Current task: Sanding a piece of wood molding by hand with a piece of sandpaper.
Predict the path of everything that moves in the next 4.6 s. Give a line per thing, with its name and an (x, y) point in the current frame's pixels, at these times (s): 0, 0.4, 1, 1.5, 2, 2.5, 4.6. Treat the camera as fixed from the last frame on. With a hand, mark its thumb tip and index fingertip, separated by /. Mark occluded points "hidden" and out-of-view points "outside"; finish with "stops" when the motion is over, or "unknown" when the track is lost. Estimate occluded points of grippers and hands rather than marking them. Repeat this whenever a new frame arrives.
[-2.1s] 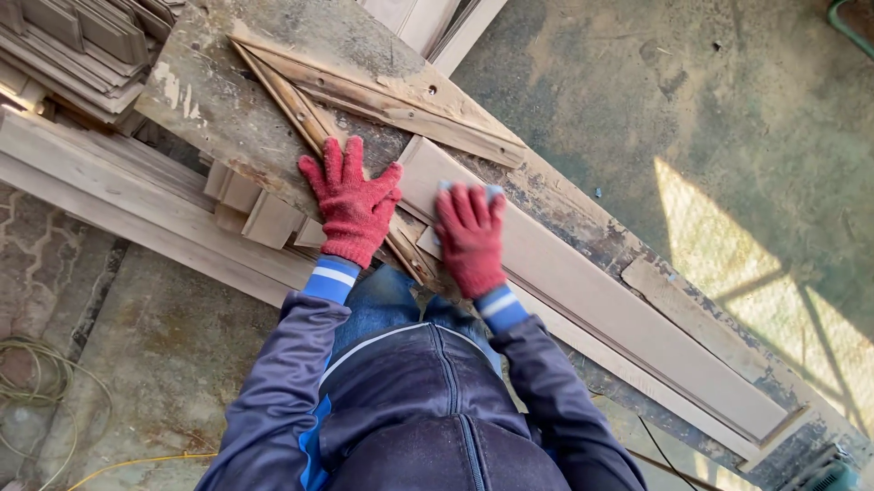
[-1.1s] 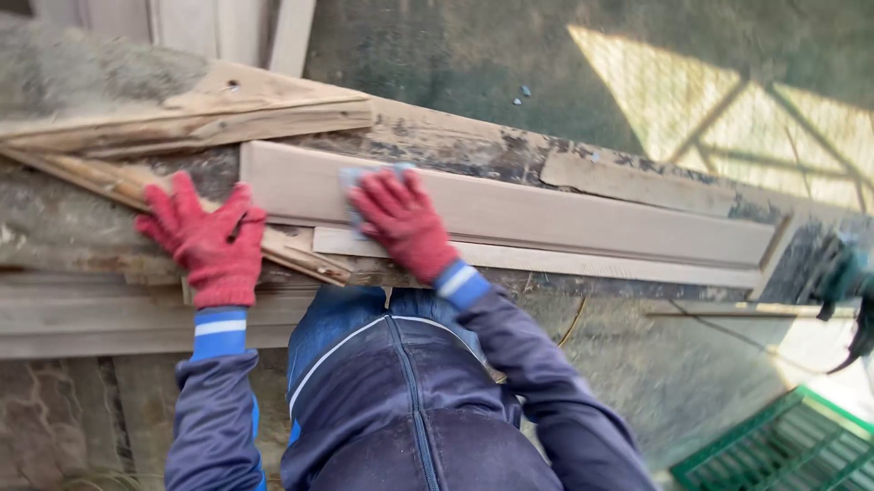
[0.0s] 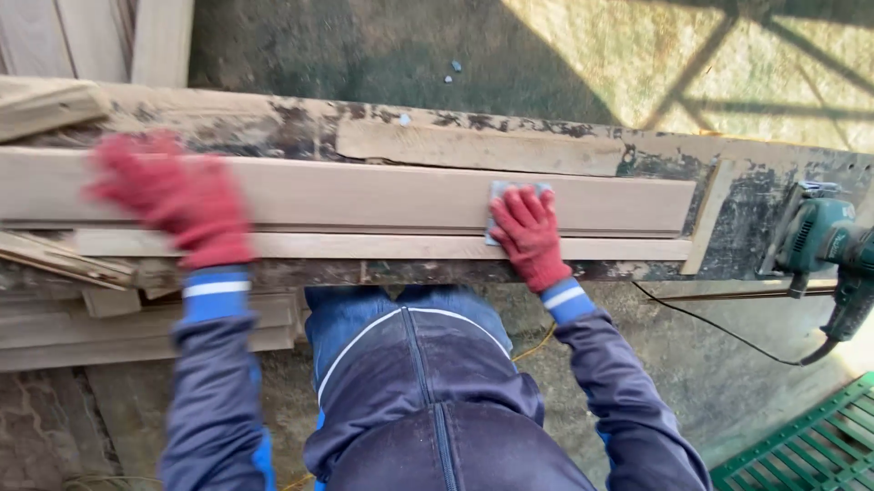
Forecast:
long pale wood molding board: (335, 196) (335, 196) (335, 196) (335, 196) (352, 212) (415, 214) (397, 257)
blue-gray piece of sandpaper: (516, 211) (493, 209) (571, 207) (691, 230) (729, 236) (729, 281) (729, 281)
left hand: (199, 176)/(167, 136) (405, 172)/(364, 137) (397, 172)/(369, 133) (415, 190)/(371, 143) (400, 240)/(368, 182) (329, 233)/(294, 221) (77, 211)/(29, 175)
right hand: (488, 234)/(489, 205) (480, 235)/(479, 205) (547, 233)/(553, 209) (670, 243)/(720, 214) (730, 248)/(774, 251) (767, 290)/(833, 316) (750, 289)/(767, 272)

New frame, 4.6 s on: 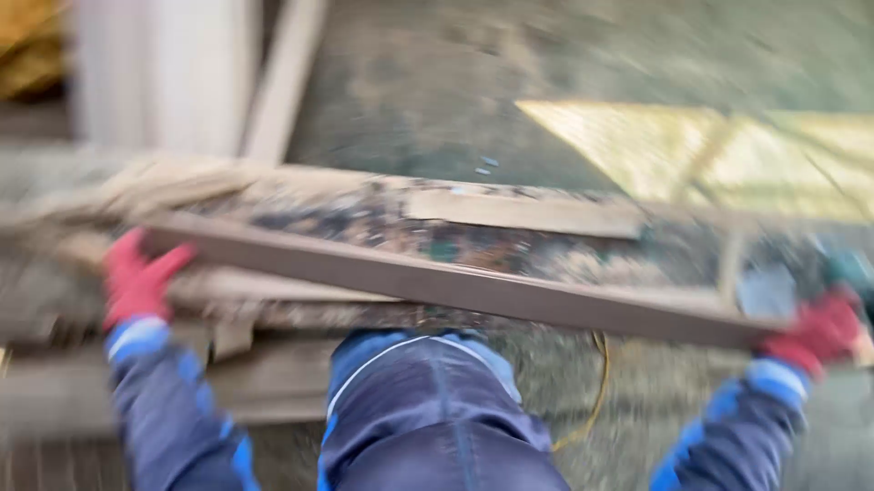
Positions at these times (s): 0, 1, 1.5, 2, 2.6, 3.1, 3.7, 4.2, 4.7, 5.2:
long pale wood molding board: (457, 284) (439, 283) hidden hidden (454, 246) (344, 261) (455, 298) (448, 317) (488, 280) (379, 279)
blue-gray piece of sandpaper: (767, 291) (767, 291) (770, 274) (726, 304) (605, 272) (589, 241) (666, 258) (130, 272) (128, 261) (187, 250)
left hand: (189, 260)/(156, 232) (295, 270)/(306, 270) unknown
right hand: (814, 295)/(827, 275) (738, 263)/(735, 296) (742, 276)/(766, 270) (734, 314)/(726, 315) (603, 283)/(595, 263) (589, 253)/(578, 247) (588, 306)/(596, 274) (140, 325)/(112, 264) (141, 310)/(111, 249) (190, 303)/(175, 239)

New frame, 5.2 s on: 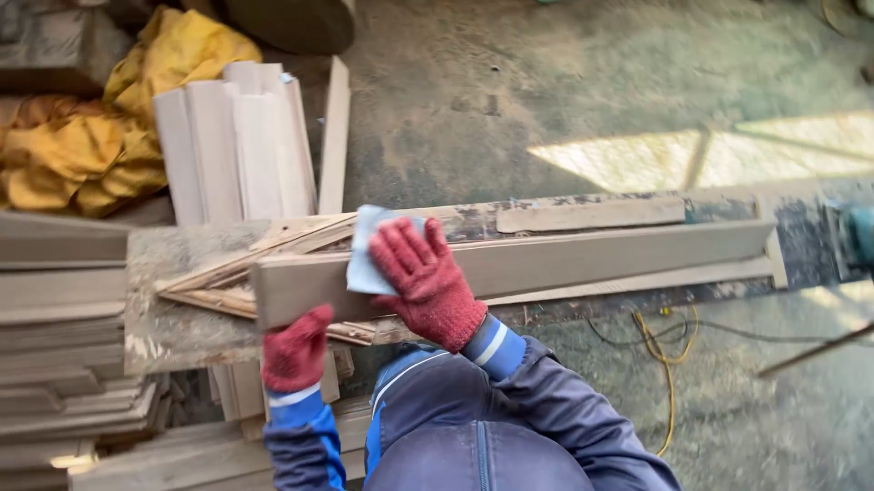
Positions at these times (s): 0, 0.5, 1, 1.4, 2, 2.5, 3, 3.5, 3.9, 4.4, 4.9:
long pale wood molding board: (526, 267) (508, 258) (501, 260) (541, 279) (541, 293) (541, 296) (534, 295) (494, 280) (509, 276) (507, 269) (491, 276)
blue-gray piece of sandpaper: (382, 251) (464, 241) (587, 232) (470, 248) (447, 270) (412, 278) (425, 275) (530, 247) (520, 249) (533, 290) (513, 298)
left hand: (322, 316)/(307, 295) (294, 309)/(267, 286) (305, 310)/(271, 288) (339, 328)/(324, 309) (354, 343)/(362, 322) (359, 350)/(371, 330) (350, 344)/(358, 329) (303, 359)/(278, 335) (282, 355)/(259, 341) (308, 331)/(283, 327) (300, 357)/(304, 324)
right hand: (377, 302)/(379, 240) (456, 276)/(468, 229) (579, 248)/(586, 246) (473, 260)/(470, 246) (448, 267)/(440, 264) (420, 275)/(405, 275) (435, 271)/(421, 275) (538, 242)/(527, 247) (529, 239)/(523, 244) (533, 295)/(526, 282) (511, 300)/(506, 297)

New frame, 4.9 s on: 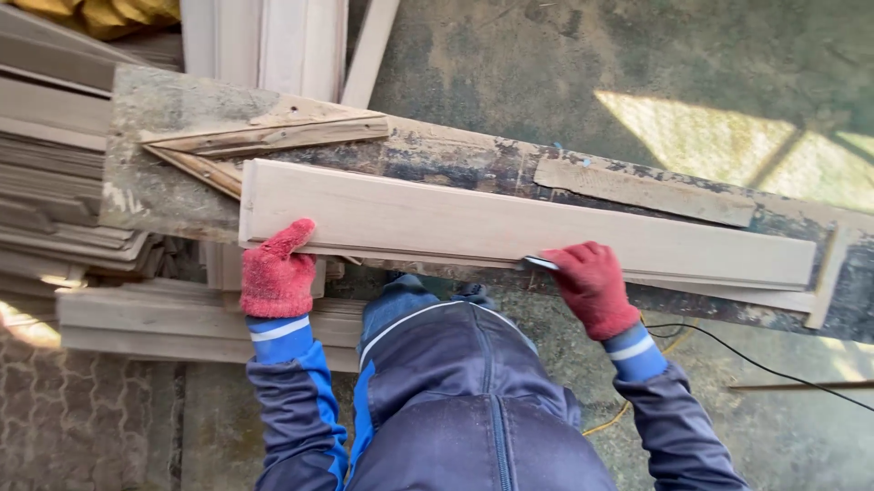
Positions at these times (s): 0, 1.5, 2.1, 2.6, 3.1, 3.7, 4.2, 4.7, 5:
long pale wood molding board: (526, 233) (545, 237) (525, 231) stops
blue-gray piece of sandpaper: (541, 263) (622, 218) (572, 210) (513, 211) (559, 224) (648, 218) (726, 225) (761, 227) (712, 229)
left hand: (299, 256)/(310, 224) (424, 200)/(384, 182) (488, 203)/(461, 174) (484, 203)/(456, 173) (470, 208)/(441, 176) (568, 204)/(534, 176) (566, 208)/(539, 179) (563, 205)/(531, 179) (562, 207)/(531, 179)
right hand: (538, 264)/(533, 259) (620, 220)/(621, 218) (578, 214)/(574, 205) (528, 211)/(520, 206) (576, 221)/(570, 216) (658, 222)/(650, 217) (728, 224)/(722, 222) (760, 227)/(757, 222) (730, 231)/(722, 221)

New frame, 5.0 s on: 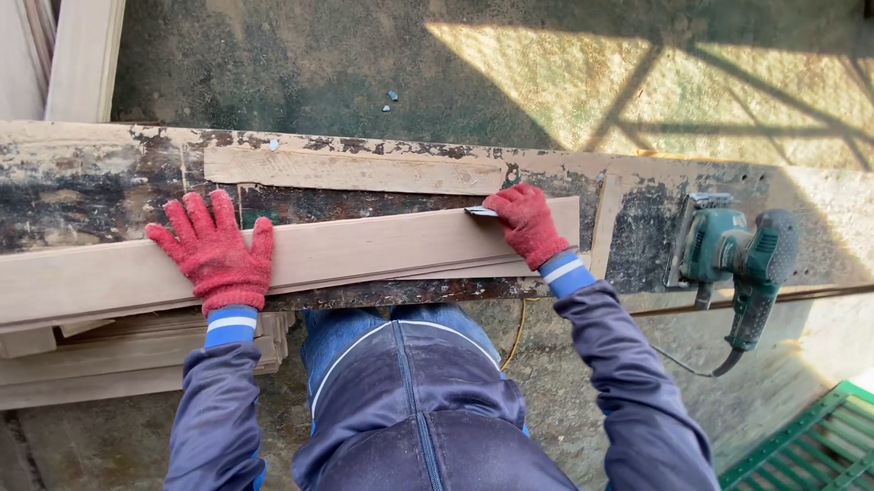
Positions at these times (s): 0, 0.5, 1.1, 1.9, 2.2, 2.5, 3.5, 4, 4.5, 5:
long pale wood molding board: (246, 262) (246, 262) (246, 262) (246, 262) (246, 262) (246, 262) (300, 252) (290, 249) stops
blue-gray piece of sandpaper: (482, 213) (561, 230) (397, 274) (266, 280) (385, 265) (507, 252) (580, 218) (578, 195) (576, 213) (563, 222)
left hand: (266, 221)/(217, 193) (263, 213)/(215, 181) (254, 215)/(211, 183) (245, 232)/(237, 197) (245, 234)/(241, 199) (275, 219)/(277, 191) (436, 232)/(428, 199) stops
right hand: (502, 212)/(490, 203) (566, 230)/(562, 222) (409, 275)/(397, 267) (298, 279)/(283, 273) (401, 264)/(387, 258) (516, 253)/(506, 249) (580, 226)/(583, 225) (576, 204)/(580, 207) (572, 219)/(576, 221) (560, 223)/(564, 223)

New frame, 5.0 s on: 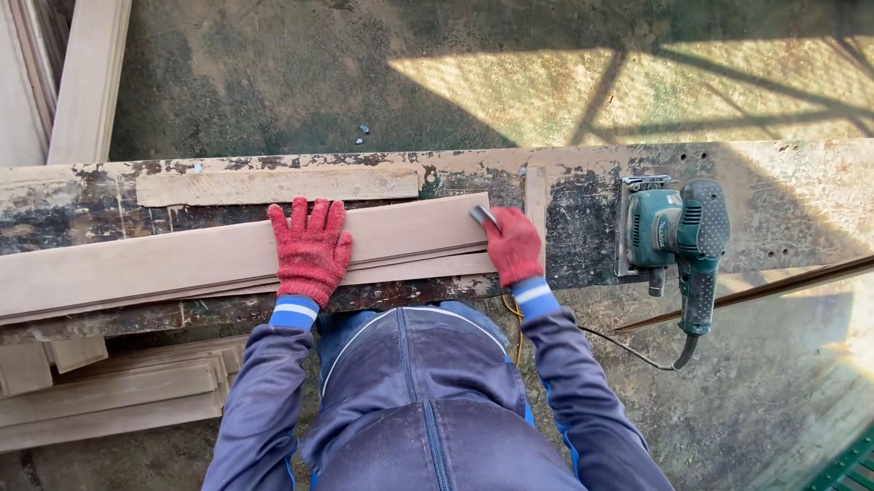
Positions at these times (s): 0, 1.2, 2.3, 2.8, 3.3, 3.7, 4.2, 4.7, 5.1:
blue-gray piece of sandpaper: (483, 217) (482, 205) (481, 213) (430, 237) (489, 222) (471, 217) (473, 213) (488, 192) (488, 195)
right hand: (480, 218)/(485, 218) (472, 215)/(479, 216) (469, 221)/(478, 219) (434, 236)/(441, 237) (489, 222)/(496, 222) (467, 215)/(477, 212) (467, 215)/(476, 216) (484, 201)/(493, 206) (486, 205)/(496, 215)

